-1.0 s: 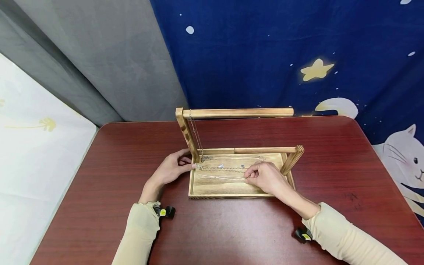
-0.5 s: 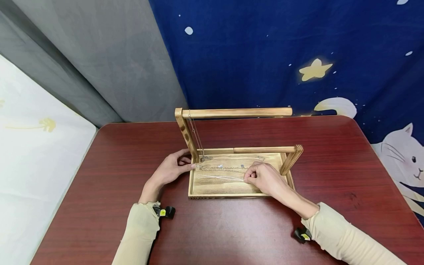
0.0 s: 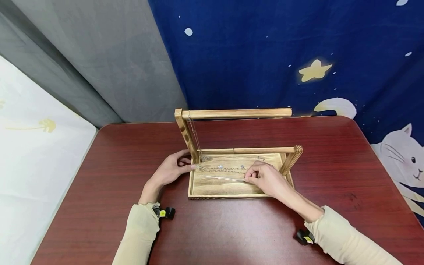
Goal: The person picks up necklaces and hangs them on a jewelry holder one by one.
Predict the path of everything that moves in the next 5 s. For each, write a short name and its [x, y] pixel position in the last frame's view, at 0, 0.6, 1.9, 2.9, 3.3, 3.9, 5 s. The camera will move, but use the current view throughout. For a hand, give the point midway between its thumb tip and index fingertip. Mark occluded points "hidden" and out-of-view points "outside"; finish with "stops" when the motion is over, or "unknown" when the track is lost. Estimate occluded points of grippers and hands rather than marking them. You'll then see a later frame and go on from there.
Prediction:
smooth pale gold necklace: [229, 179] [232, 177] [244, 181] [251, 179] [260, 178] [275, 173] [302, 165]
right hand: [242, 180] [243, 176] [245, 176] [252, 174] [261, 170] [280, 163] [309, 150]

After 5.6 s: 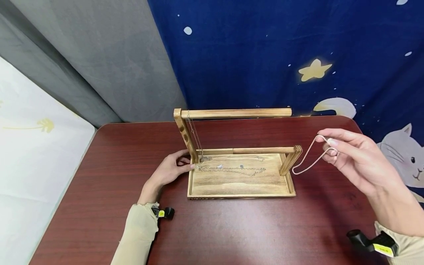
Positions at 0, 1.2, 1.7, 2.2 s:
smooth pale gold necklace: [313, 157] [307, 130] [294, 121] [286, 120]
right hand: [323, 138] [315, 112] [302, 102] [294, 97]

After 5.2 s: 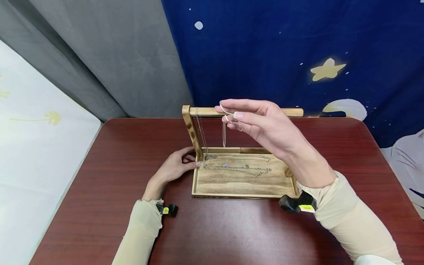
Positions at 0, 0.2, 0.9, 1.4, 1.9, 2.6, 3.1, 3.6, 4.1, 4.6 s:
right hand: [224, 109] [223, 111] [223, 125] [226, 131] [239, 130] [254, 138] [261, 146] [265, 159] [264, 165] [262, 170]

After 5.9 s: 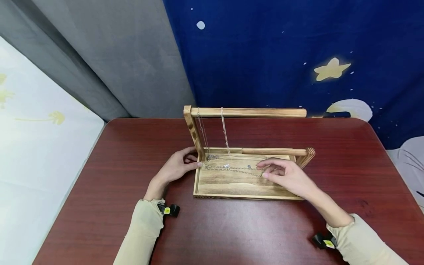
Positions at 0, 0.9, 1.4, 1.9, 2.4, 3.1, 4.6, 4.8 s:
right hand: [257, 171] [249, 172] [248, 171] [247, 172] [247, 173] [247, 175] [244, 172] [245, 172]

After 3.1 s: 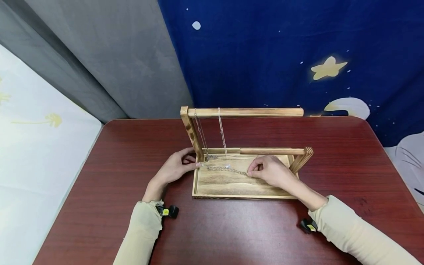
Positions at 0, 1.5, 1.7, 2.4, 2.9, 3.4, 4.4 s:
silver link necklace with charms: [236, 171] [240, 174] [241, 174] [244, 178] [250, 177] [257, 177] [278, 167]
right hand: [245, 175] [243, 172] [244, 172] [247, 174] [252, 172] [258, 171] [281, 157]

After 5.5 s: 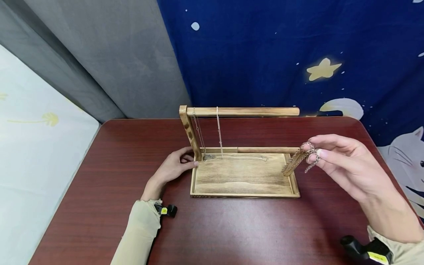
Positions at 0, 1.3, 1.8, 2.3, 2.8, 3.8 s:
silver link necklace with charms: [299, 158] [324, 146] [321, 135] [314, 124] [309, 115] [300, 106]
right hand: [312, 147] [344, 132] [341, 120] [334, 107] [323, 99] [310, 87]

